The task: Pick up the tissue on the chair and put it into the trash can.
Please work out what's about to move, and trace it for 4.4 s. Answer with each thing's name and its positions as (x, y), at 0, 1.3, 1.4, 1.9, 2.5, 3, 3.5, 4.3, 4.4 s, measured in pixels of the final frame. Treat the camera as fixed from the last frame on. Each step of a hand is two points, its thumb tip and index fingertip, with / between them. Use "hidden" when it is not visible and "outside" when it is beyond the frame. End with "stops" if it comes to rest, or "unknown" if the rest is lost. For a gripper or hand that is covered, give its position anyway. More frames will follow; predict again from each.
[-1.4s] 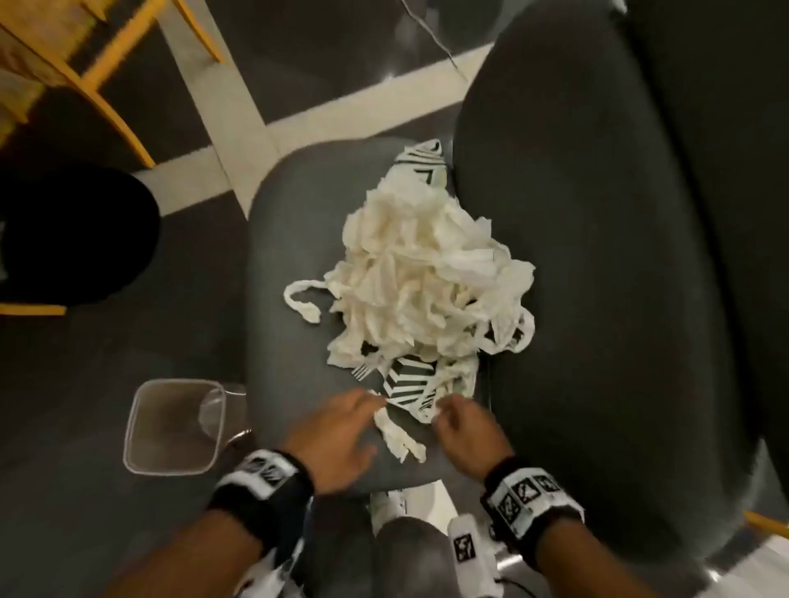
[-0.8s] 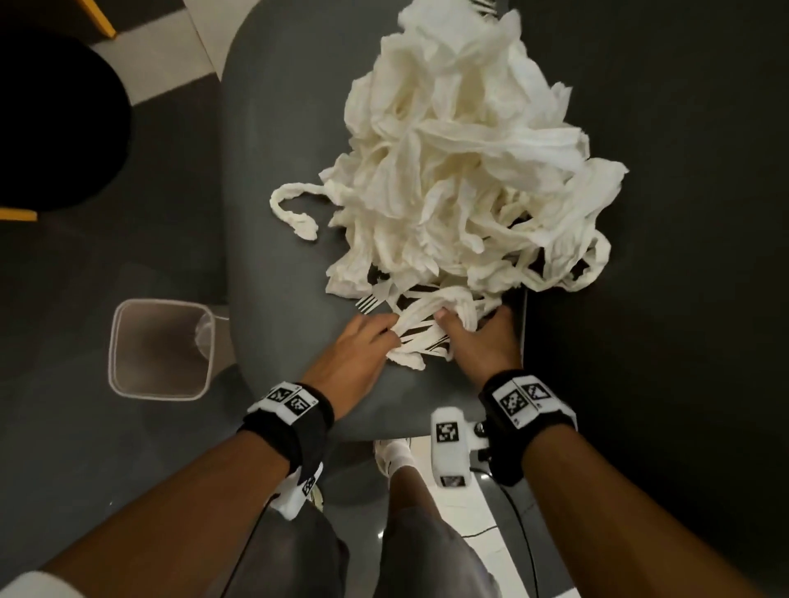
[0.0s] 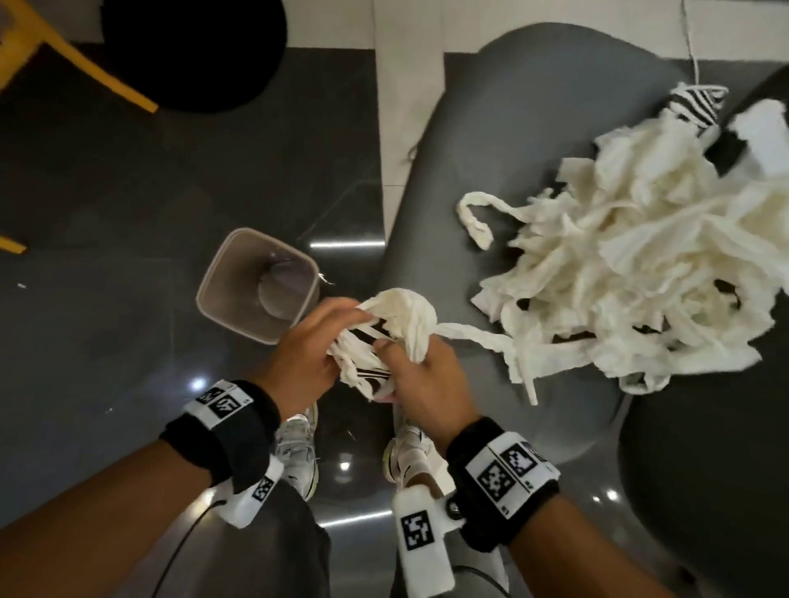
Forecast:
striped paper cup bundled with tissue: (380, 342) (278, 292) stops
left hand: (345, 358)/(373, 318) (236, 341)/(226, 290) (231, 336)/(225, 290) (225, 326)/(223, 302) (209, 339)/(204, 311) (193, 251)/(205, 233) outside outside outside
right hand: (379, 341)/(373, 344) (271, 319)/(277, 316) (282, 315)/(284, 317) (273, 270)/(260, 248) (271, 341)/(258, 330) (325, 341)/(308, 336) outside/(787, 381) outside outside

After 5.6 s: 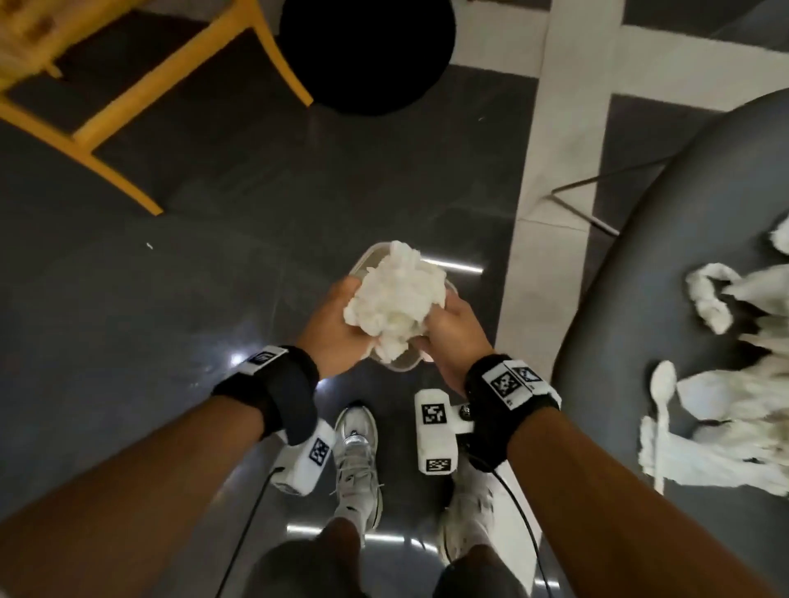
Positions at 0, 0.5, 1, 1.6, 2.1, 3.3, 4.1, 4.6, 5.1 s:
wad of white tissue: hidden hidden hidden outside outside outside (389, 301) (391, 294) (391, 294)
left hand: (392, 324)/(388, 304) (360, 344)/(358, 303) (344, 325)/(351, 294) outside outside outside (383, 320)/(367, 281) (344, 331)/(348, 285) (489, 305)/(504, 274)
right hand: (408, 304)/(398, 287) (388, 308)/(410, 285) (421, 321)/(414, 313) outside outside outside (422, 311)/(406, 301) (408, 317)/(413, 299) (610, 345)/(610, 326)

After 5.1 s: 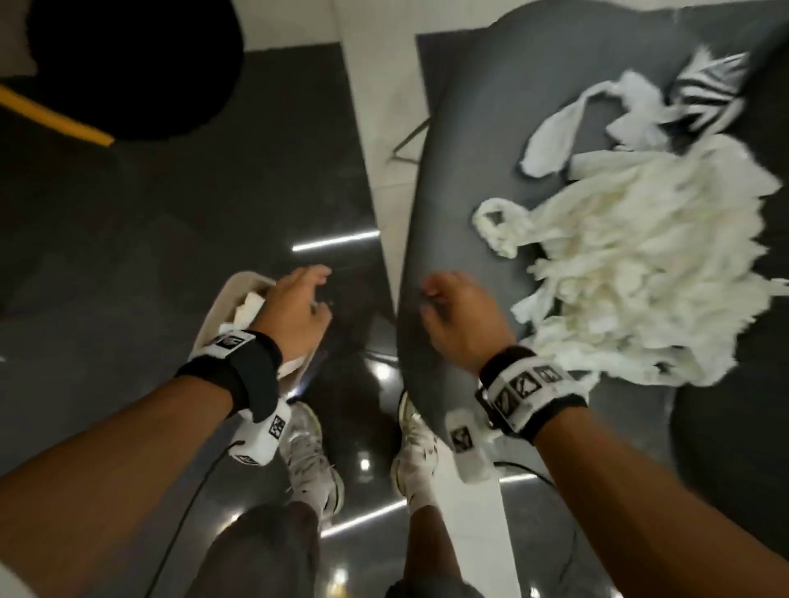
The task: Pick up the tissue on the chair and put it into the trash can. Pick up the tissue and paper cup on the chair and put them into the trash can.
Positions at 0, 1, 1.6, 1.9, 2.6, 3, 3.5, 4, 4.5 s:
beige trash can: (240, 318) (240, 318) (240, 318) (240, 318) (240, 318) (237, 330) (193, 289) (189, 287) (200, 293)
long wad of white tissue: (604, 234) (628, 211) (364, 274) (225, 309) (242, 328) (193, 305) stops
torn tissue strip: hidden hidden (398, 229) (398, 229) (398, 229) (398, 229) (394, 232) (373, 288) (380, 337)
left hand: (322, 307)/(328, 272) (591, 218)/(602, 231) (351, 248)/(411, 261) (197, 290)/(235, 297) (207, 356)/(188, 344) (192, 362)/(188, 359) (142, 322)/(134, 317) (142, 324)/(136, 323) (161, 343)/(152, 341)
right hand: (423, 308)/(422, 289) (687, 285)/(729, 227) (364, 227)/(359, 207) (193, 354)/(189, 287) (240, 351)/(248, 302) (269, 300)/(259, 277) (344, 260)/(346, 250) (332, 294)/(333, 294) (330, 342)/(327, 336)

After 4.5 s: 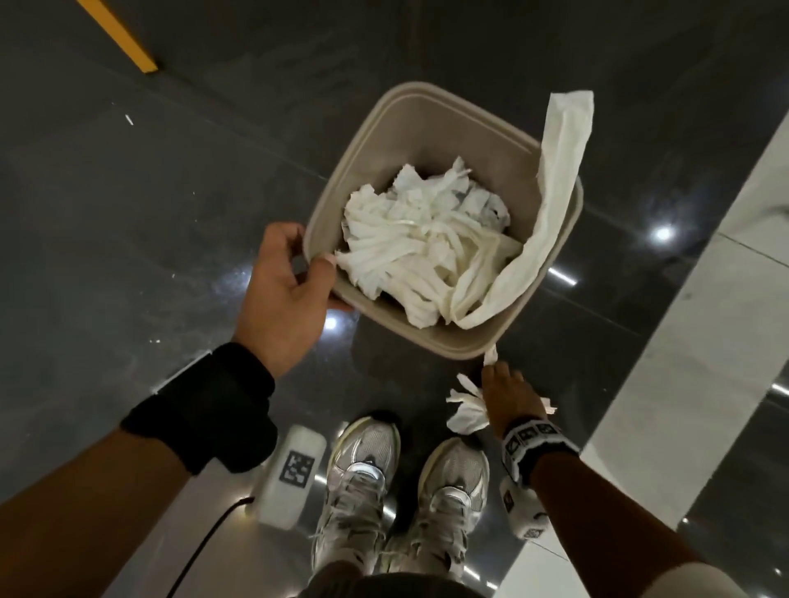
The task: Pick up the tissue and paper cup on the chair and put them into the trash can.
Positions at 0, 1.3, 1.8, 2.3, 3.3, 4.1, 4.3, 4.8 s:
beige trash can: (443, 219) (533, 386) stops
wad of white tissue: hidden hidden hidden hidden hidden outside (550, 422) (513, 391)
left hand: (326, 253)/(318, 241) outside unknown

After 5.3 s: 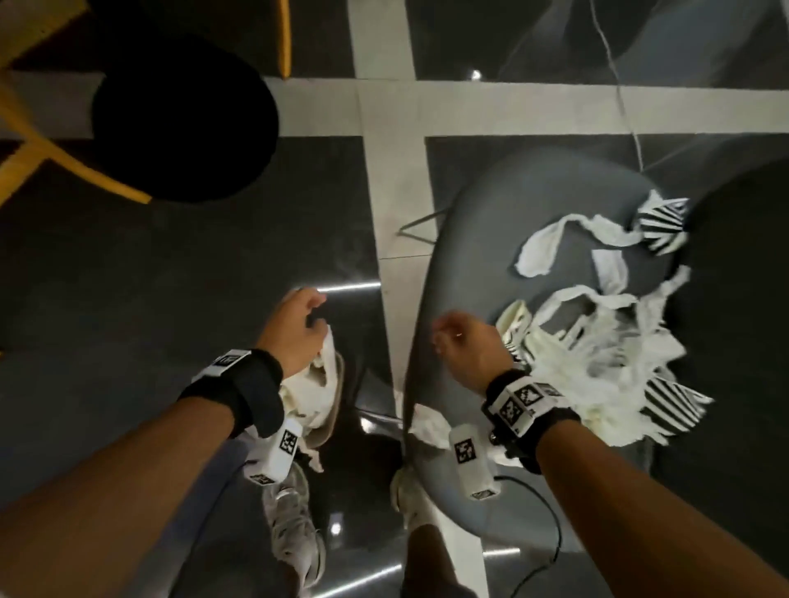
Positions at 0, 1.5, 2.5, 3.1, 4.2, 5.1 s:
crushed striped paper cup: (663, 223) (567, 261) (266, 385) (259, 395) (282, 388) (282, 388)
open striped paper cup: (514, 330) (529, 306) hidden hidden hidden hidden
tissue bunch with clear plastic: hidden hidden hidden hidden (574, 375) (537, 348)
left hand: (320, 323)/(326, 302) (542, 314)/(533, 294) (242, 429)/(239, 429) (219, 427)/(214, 425) (515, 350)/(502, 312) (510, 356)/(549, 362)
right hand: (438, 336)/(428, 333) (561, 278)/(549, 249) (273, 405)/(273, 375) (274, 412)/(271, 395) (661, 388)/(684, 363) (543, 399)/(550, 307)

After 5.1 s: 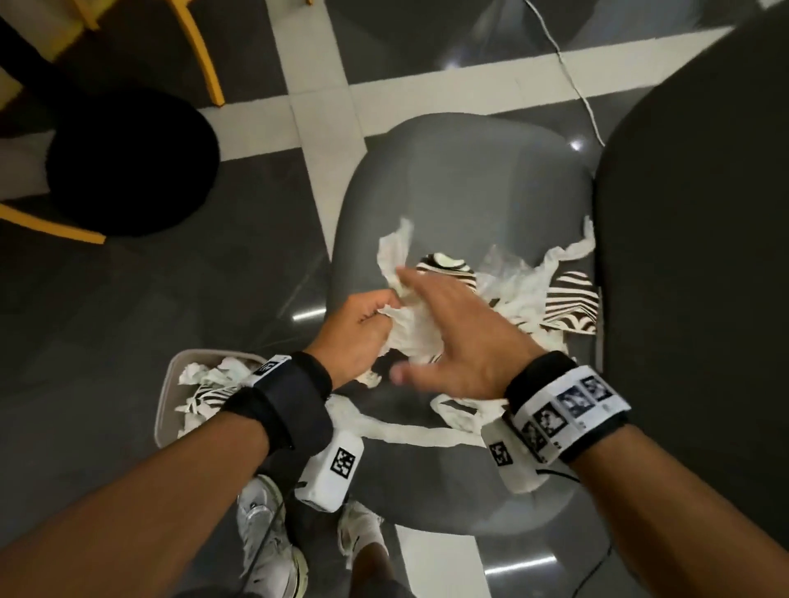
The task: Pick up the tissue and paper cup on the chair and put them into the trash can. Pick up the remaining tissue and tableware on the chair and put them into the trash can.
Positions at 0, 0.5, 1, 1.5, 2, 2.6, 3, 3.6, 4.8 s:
tissue bunch with clear plastic: (413, 314) (368, 335) (356, 301) (191, 378) (225, 397) (206, 407) (210, 400) stops
flattened striped paper cup: (571, 303) (571, 303) (571, 303) (571, 303) (571, 303) (571, 303) (571, 303) (561, 286) hidden
tissue with white plastic cutlery: hidden (497, 304) (497, 304) (497, 304) (497, 304) (497, 304) (497, 304) (497, 304) (368, 299)
left hand: (382, 326)/(410, 325) (340, 356)/(350, 346) (336, 326)/(338, 312) (143, 363)/(163, 351) (165, 451)/(169, 429) (167, 413)/(171, 388) (380, 325)/(376, 288) (477, 369)/(471, 302) (348, 340)/(350, 330)
right hand: (401, 363)/(404, 268) (410, 349)/(386, 302) (387, 312)/(352, 277) (172, 365)/(169, 353) (227, 425)/(224, 388) (181, 385)/(218, 382) (433, 288)/(425, 279) (551, 303)/(567, 267) (381, 299)/(386, 295)

